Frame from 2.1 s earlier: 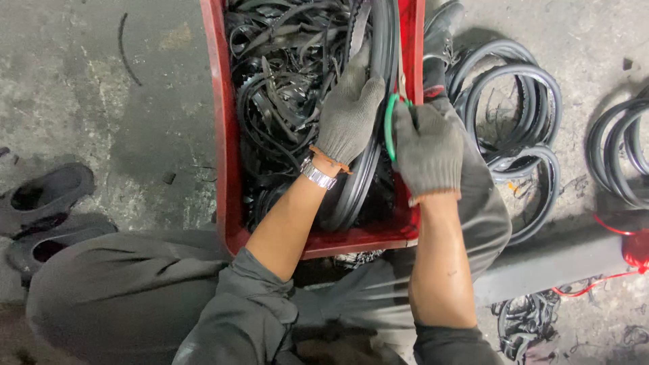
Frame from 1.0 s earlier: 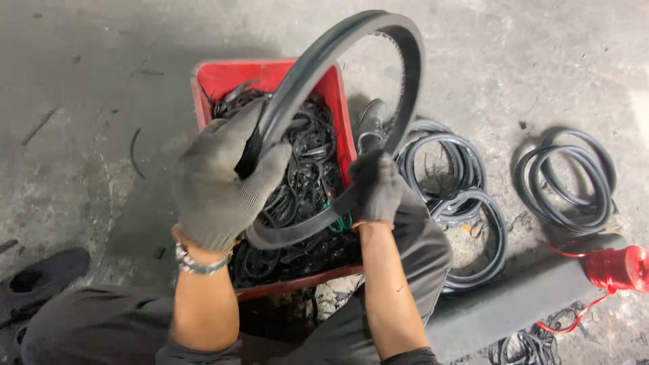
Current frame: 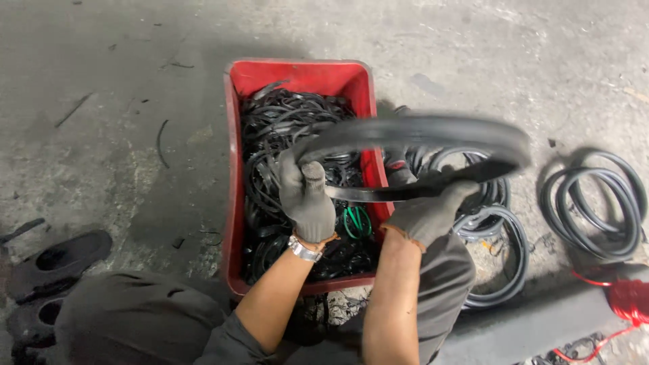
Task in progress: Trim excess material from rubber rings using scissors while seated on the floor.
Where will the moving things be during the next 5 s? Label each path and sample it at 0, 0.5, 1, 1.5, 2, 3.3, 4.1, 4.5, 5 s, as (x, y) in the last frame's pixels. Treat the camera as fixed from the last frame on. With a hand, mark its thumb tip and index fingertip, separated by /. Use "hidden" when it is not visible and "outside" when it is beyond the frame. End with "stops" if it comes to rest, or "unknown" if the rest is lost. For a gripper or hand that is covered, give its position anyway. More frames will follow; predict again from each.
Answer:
black rubber ring: (408, 157) (392, 197) (384, 153) (314, 158) (330, 160) (341, 165) (358, 174) stops
green-handled scissors: (354, 215) (354, 215) (354, 215) (352, 208) (360, 231) (379, 240) (384, 240) (378, 239) (374, 235)
left hand: (313, 163)/(308, 141) (221, 157)/(239, 181) (285, 171)/(323, 192) (299, 140)/(325, 132) (312, 140)/(345, 136) (322, 137)/(352, 133) (345, 155)/(369, 149) stops
right hand: (476, 181)/(459, 163) (569, 220)/(533, 249) (426, 164)/(390, 169) (350, 209)/(366, 212) (362, 245)/(379, 251) (384, 259)/(391, 246) (381, 260)/(398, 245) (372, 258)/(389, 246) (368, 253)/(387, 239)

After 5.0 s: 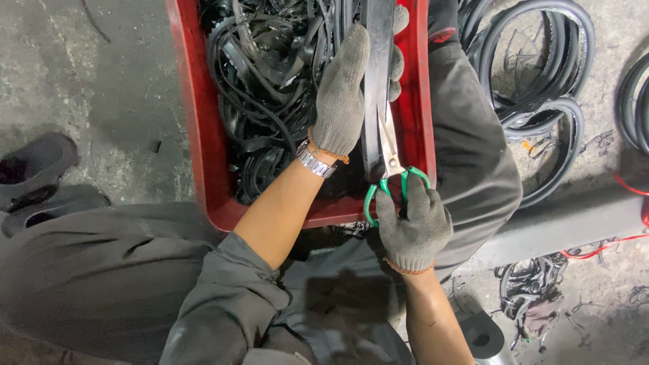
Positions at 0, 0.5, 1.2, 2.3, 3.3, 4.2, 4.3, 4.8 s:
black rubber ring: (377, 81) (374, 82) (375, 78) (374, 77) (379, 71) (376, 59) (379, 58) (402, 64)
green-handled scissors: (393, 172) (391, 172) (389, 158) (389, 171) (393, 157) (389, 124) (390, 118) (426, 82)
left hand: (361, 34)/(400, 23) (358, 35)/(398, 23) (354, 35)/(399, 20) (352, 35)/(397, 21) (366, 69)/(371, 42) (366, 56)/(389, 41) (371, 55)/(391, 58) (400, 77)/(398, 67)
right hand: (380, 190)/(409, 174) (381, 191)/(407, 173) (378, 175)/(411, 156) (386, 191)/(412, 173) (385, 170)/(405, 162) (381, 140)/(403, 141) (383, 135)/(404, 136) (420, 93)/(450, 56)

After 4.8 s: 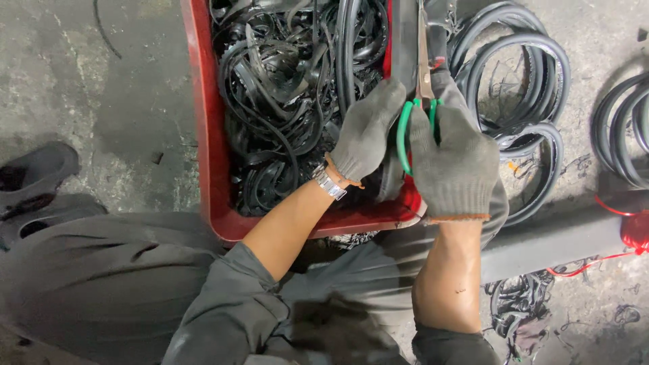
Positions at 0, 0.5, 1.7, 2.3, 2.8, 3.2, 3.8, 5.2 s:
black rubber ring: (398, 81) (363, 79) (355, 91) (356, 94) (348, 96) (351, 91) (354, 89) (353, 83)
green-handled scissors: (423, 98) (393, 157) (370, 185) (373, 194) (367, 184) (368, 176) (368, 171) (373, 95)
left hand: (396, 93)/(394, 83) outside (336, 50)/(370, 63) (338, 43)/(370, 63) (323, 47)/(359, 59) (329, 49)/(363, 65) (334, 52)/(366, 66) (338, 71)/(344, 51)
right hand: (415, 107)/(441, 75) (395, 166)/(383, 167) (359, 199)/(380, 189) (363, 210)/(383, 199) (356, 199)/(377, 195) (357, 190)/(378, 179) (355, 188)/(378, 179) (364, 108)/(390, 132)

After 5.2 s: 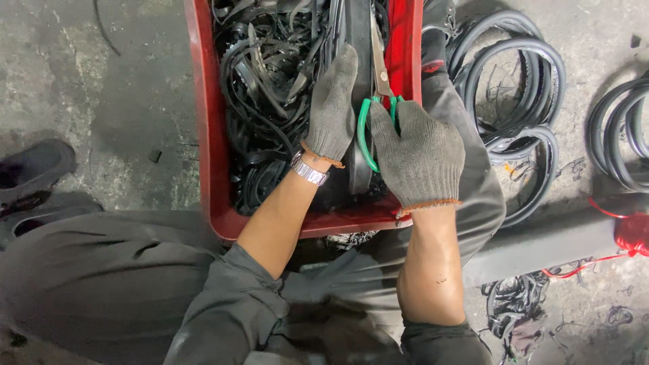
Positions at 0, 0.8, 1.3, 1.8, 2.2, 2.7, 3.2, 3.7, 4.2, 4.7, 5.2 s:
black rubber ring: (359, 81) (367, 75) (371, 68) (365, 71) (362, 74) (358, 69) (355, 82) (388, 66) (383, 72) (375, 71) (386, 71)
green-handled scissors: (381, 93) (384, 184) (368, 176) (368, 163) (370, 143) (374, 110) (373, 167) (379, 183) (376, 167) (377, 153) (405, 107)
left hand: (346, 69)/(351, 49) outside (355, 76)/(354, 44) (348, 49)/(363, 44) (346, 56)/(361, 55) (343, 60)/(344, 44) (329, 8)/outside (363, 18)/outside (371, 59)/(399, 56) (367, 59)/(389, 48) (381, 79)/(388, 69)
right hand: (372, 107)/(397, 131) (374, 200)/(389, 195) (354, 192)/(383, 176) (354, 179)/(380, 166) (353, 158)/(375, 152) (362, 126)/(384, 143) (362, 182)/(379, 184) (359, 202)/(381, 194) (359, 182)/(388, 169) (362, 168)/(386, 155) (391, 121)/(406, 135)

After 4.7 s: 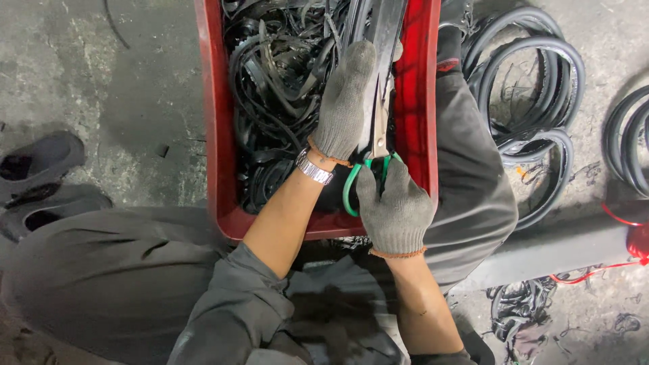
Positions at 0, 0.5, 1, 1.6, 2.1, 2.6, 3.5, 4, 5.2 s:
black rubber ring: (378, 71) (389, 71) (372, 91) (392, 101) (380, 95) (376, 92) (368, 91) (388, 90) (374, 88)
green-handled scissors: (378, 152) (407, 107) (414, 141) (404, 175) (394, 197) (382, 183) (380, 168) (401, 137) (388, 132)
left hand: (370, 58)/(392, 48) (384, 79)/(391, 70) (354, 62)/(390, 78) (377, 2)/(420, 27) (361, 61)/(402, 56) (361, 83)/(362, 52) (349, 63)/(378, 53) (378, 83)/(395, 67) (362, 70)/(388, 63)
right hand: (363, 167)/(387, 155) (393, 121)/(408, 135) (424, 146)/(392, 158) (394, 192)/(410, 187) (384, 219)/(406, 194) (365, 202)/(392, 190) (366, 184)/(393, 171) (387, 153)/(405, 158) (375, 146)/(397, 160)

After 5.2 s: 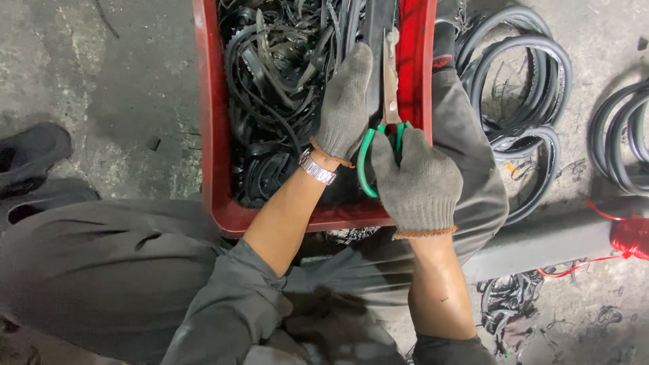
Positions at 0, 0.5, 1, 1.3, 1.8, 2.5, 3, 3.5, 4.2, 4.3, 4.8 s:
black rubber ring: (375, 76) (399, 83) (399, 93) (389, 90) (385, 83) (384, 81) (379, 79) (385, 74) (385, 82) (379, 86) (406, 68)
green-handled scissors: (390, 120) (426, 86) (424, 177) (407, 174) (391, 183) (391, 158) (397, 127) (400, 137) (405, 111) (392, 136) (391, 197)
left hand: (365, 57)/(389, 52) (386, 77)/(398, 67) outside/(425, 0) (379, 24)/(422, 24) (373, 65)/(388, 59) (371, 57)/(404, 56) (365, 73)/(368, 51) (371, 89)/(381, 63) (367, 63)/(376, 44) (348, 26)/(402, 69) outside/(438, 1)
right hand: (377, 134)/(399, 149) (424, 94)/(429, 116) (425, 194)/(405, 191) (411, 187)/(393, 186) (381, 201)/(395, 197) (377, 173)/(395, 173) (385, 144)/(401, 148) (386, 154)/(405, 162) (399, 124)/(408, 137) (389, 149)/(395, 156) (388, 212)/(385, 193)

